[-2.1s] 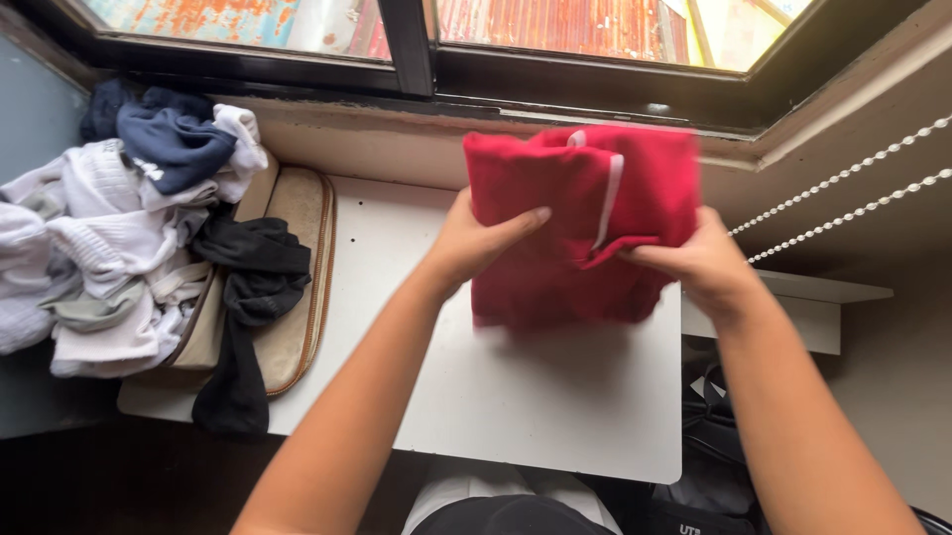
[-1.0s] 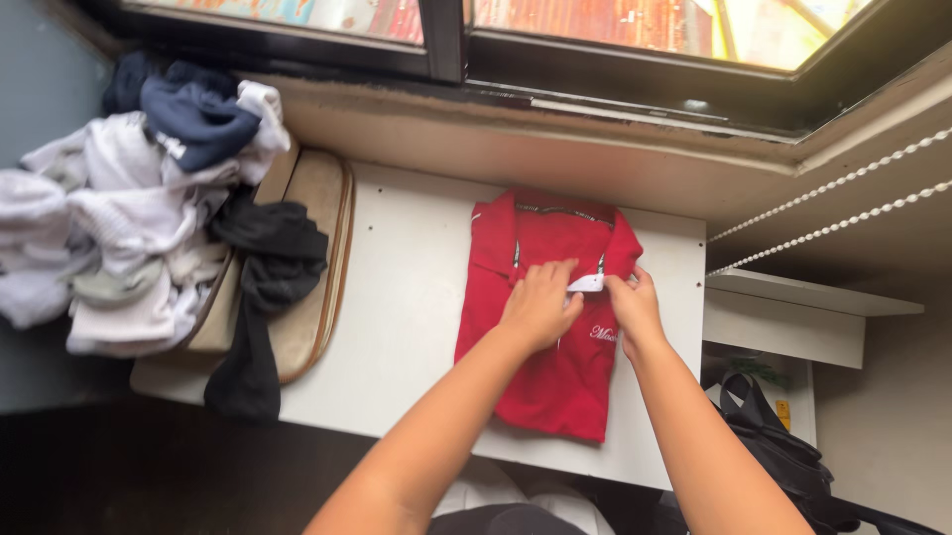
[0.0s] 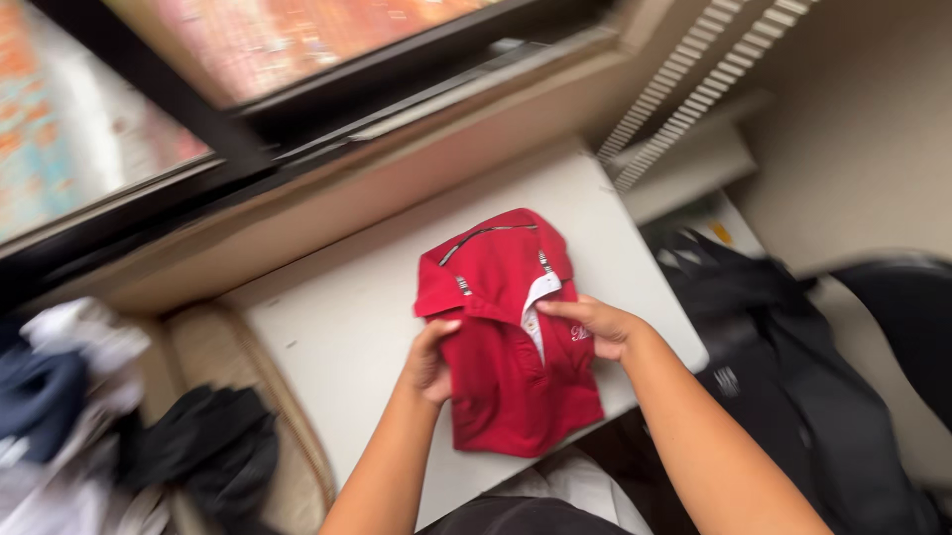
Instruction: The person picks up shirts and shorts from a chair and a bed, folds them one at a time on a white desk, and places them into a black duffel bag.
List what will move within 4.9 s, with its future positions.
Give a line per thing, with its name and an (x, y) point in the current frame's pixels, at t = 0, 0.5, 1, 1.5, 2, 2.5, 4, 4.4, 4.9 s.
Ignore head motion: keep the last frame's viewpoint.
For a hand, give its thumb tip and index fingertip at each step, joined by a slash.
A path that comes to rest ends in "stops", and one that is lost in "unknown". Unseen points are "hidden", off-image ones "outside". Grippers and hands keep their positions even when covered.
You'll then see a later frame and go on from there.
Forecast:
red polo shirt: (509, 336) (718, 467) (757, 413) (748, 452) (736, 451) (722, 445) (760, 416) (753, 402) (753, 412)
left hand: (456, 321)/(487, 300) (723, 398)/(755, 415) (727, 394)/(752, 392) (788, 506)/(771, 503) (795, 502)/(765, 510) outside (788, 433)/(861, 401) (783, 425)/(838, 385) outside
right hand: (544, 307)/(529, 303) (809, 455)/(776, 432) (794, 397)/(788, 372) (815, 470)/(818, 423) (809, 480)/(818, 449) (834, 473)/(818, 430) (774, 464)/(852, 437) (793, 463)/(859, 426) outside

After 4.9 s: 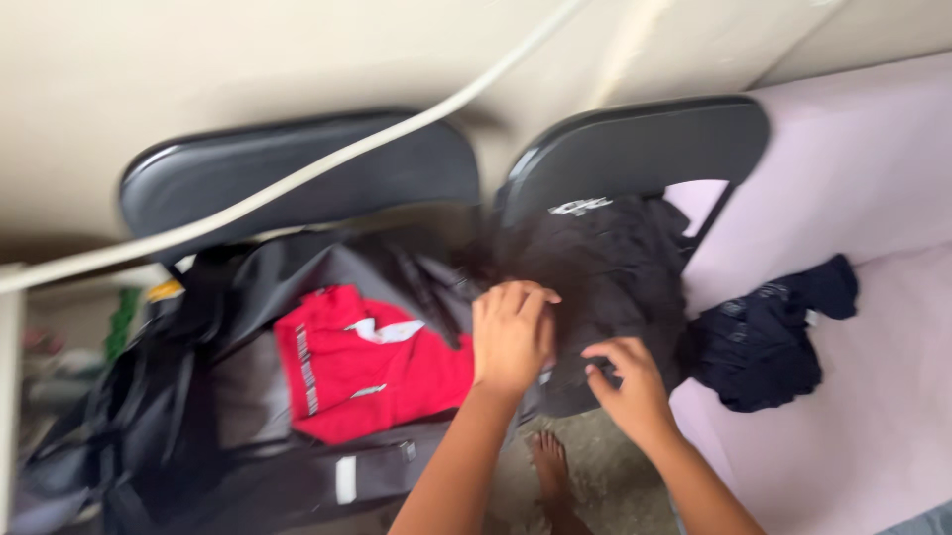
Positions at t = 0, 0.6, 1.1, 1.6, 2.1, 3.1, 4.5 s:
black T-shirt with white logo: (607, 290) (648, 307) (592, 392) hidden hidden hidden outside
left hand: (540, 320)/(550, 301) (594, 289)/(580, 269) (465, 311)/(467, 261) unknown
right hand: (591, 368)/(589, 350) (616, 354)/(634, 317) (598, 302)/(600, 245) unknown

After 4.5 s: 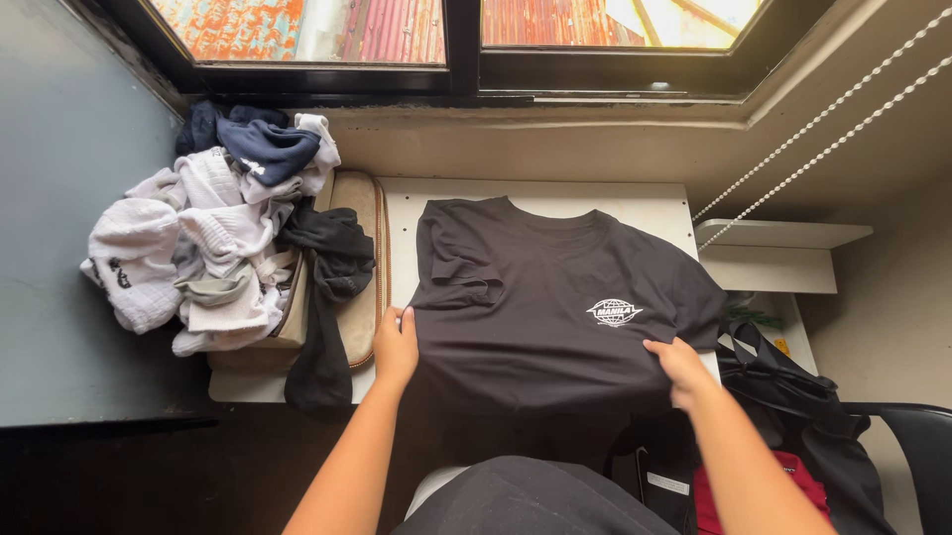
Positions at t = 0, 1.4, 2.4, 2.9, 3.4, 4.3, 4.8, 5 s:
black T-shirt with white logo: (550, 320) (545, 328) (551, 323) (547, 322) (558, 306) (499, 202) (560, 189) (583, 223)
left hand: (411, 312)/(405, 320) (453, 281)/(453, 277) (423, 323)/(415, 321) (429, 334)/(415, 337) (358, 213)/(358, 216) (270, 29)/(234, 10) (230, 82)/(198, 73) (263, 200)/(224, 190)
right hand: (647, 341)/(641, 340) (657, 294)/(613, 297) (699, 338)/(672, 345) (680, 329)/(663, 336) (786, 222)/(789, 226) (769, 195)/(737, 193) outside outside

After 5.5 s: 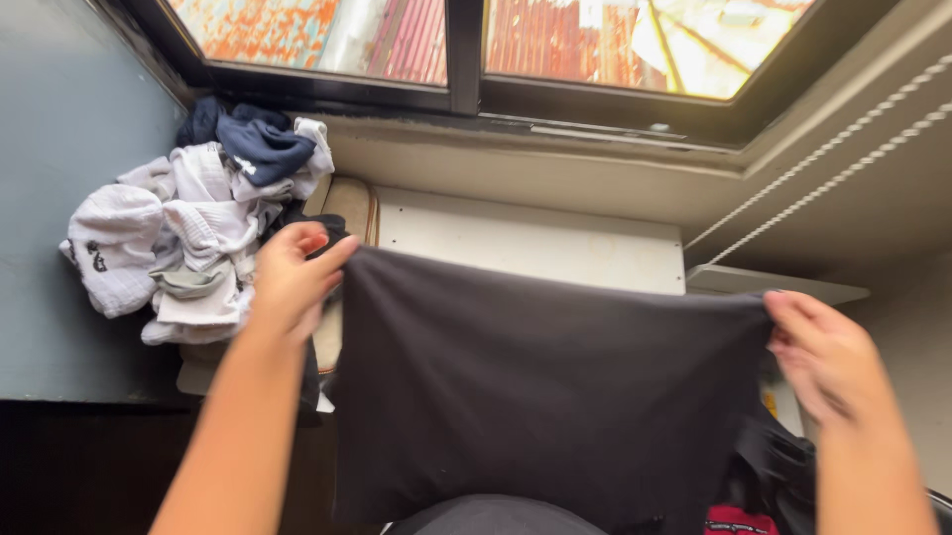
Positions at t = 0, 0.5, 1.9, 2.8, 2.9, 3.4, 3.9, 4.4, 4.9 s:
black T-shirt with white logo: (547, 389) (542, 318) (544, 309) (536, 305) (536, 305) (521, 296) (547, 275) (574, 282) (554, 306)
left hand: (346, 248)/(325, 240) (422, 210)/(415, 196) (407, 393)/(410, 372) (445, 334)/(452, 308) (489, 295)/(497, 262) (448, 207)/(439, 178) (420, 190)/(411, 182) (388, 322)/(409, 302) (419, 333)/(424, 328)
right hand: (784, 303)/(767, 306) (673, 218)/(674, 219) (666, 416)/(657, 396) (601, 346)/(594, 327) (543, 300)/(538, 267) (597, 230)/(618, 204) (699, 239)/(685, 222) (693, 402)/(661, 372) (656, 362)/(659, 353)

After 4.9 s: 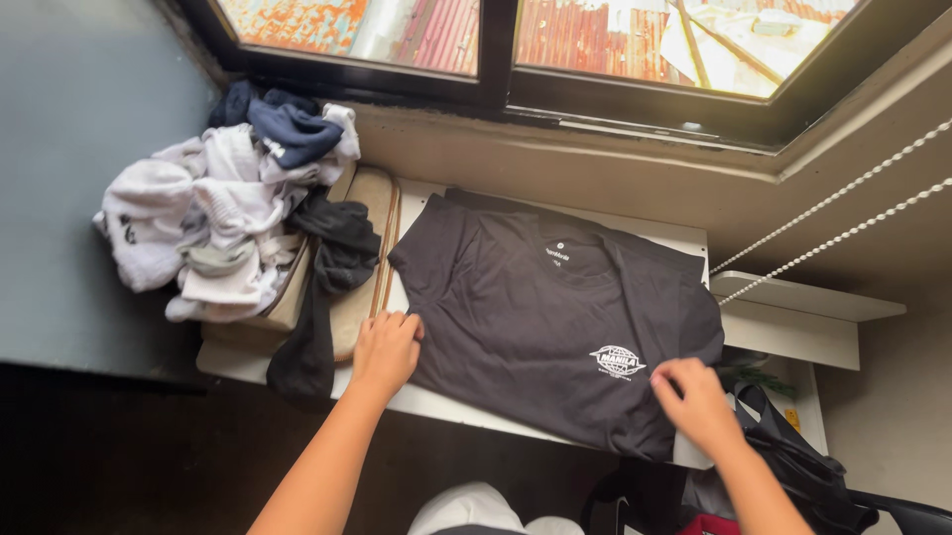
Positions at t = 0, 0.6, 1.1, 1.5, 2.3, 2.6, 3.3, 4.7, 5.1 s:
black T-shirt with white logo: (550, 320) (542, 311) (540, 283) (546, 296) (557, 278) (557, 286) (557, 314) (533, 280) (535, 282)
left hand: (411, 339)/(416, 335) (453, 211)/(445, 192) (394, 159)/(384, 162) (461, 203)/(457, 184) (508, 202)/(521, 191) (472, 280)/(469, 245) (408, 322)/(404, 313) (470, 212)/(474, 182) (459, 264)/(458, 229)
right hand: (652, 383)/(654, 374) (669, 277)/(684, 270) (709, 268)/(731, 291) (685, 288)/(700, 288) (678, 264)/(697, 249) (585, 356)/(596, 321) (683, 409)/(678, 422) (607, 223)/(631, 200) (627, 297)/(647, 272)

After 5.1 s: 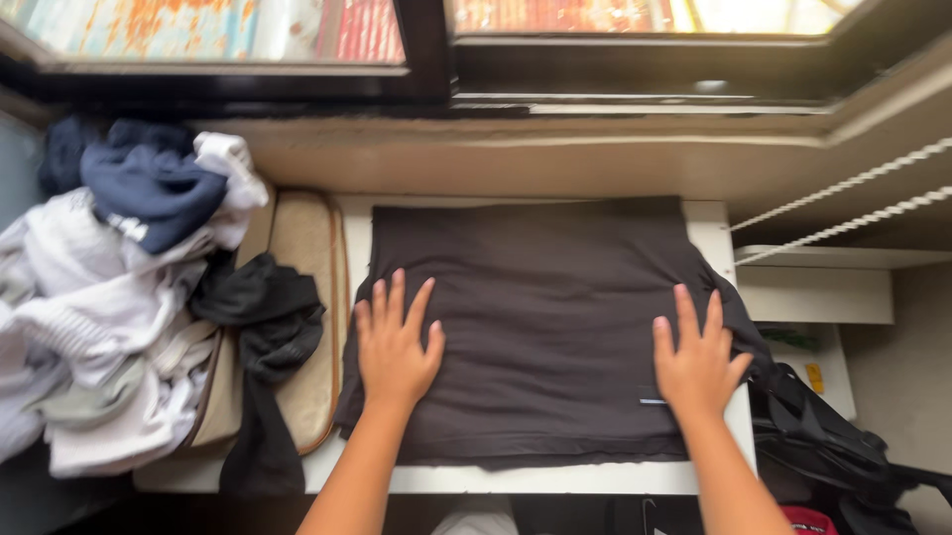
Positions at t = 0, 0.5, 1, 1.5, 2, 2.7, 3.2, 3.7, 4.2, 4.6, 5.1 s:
black T-shirt with white logo: (538, 334) (573, 345) (584, 358) (519, 344) (508, 344) (497, 350) (497, 359) (502, 377) (500, 385) (499, 383) (523, 414)
left hand: (435, 323)/(426, 278) (632, 255)/(675, 233) (681, 255)/(702, 249) (516, 246)/(538, 240) (570, 389)/(584, 343) (426, 363)/(427, 347) (583, 450)/(590, 432) (598, 446)/(615, 413) (590, 482)/(595, 427) (541, 471)/(540, 457) (470, 416)/(476, 393)
right hand: (655, 325)/(678, 289) (701, 398)/(765, 388) (712, 403)/(730, 406) (549, 454)/(529, 433) (640, 445)/(639, 403) (626, 443)/(630, 417) (640, 459)/(641, 434) (622, 478)/(631, 468) (620, 511)/(621, 503) (618, 509)/(583, 469) (649, 439)/(629, 408)

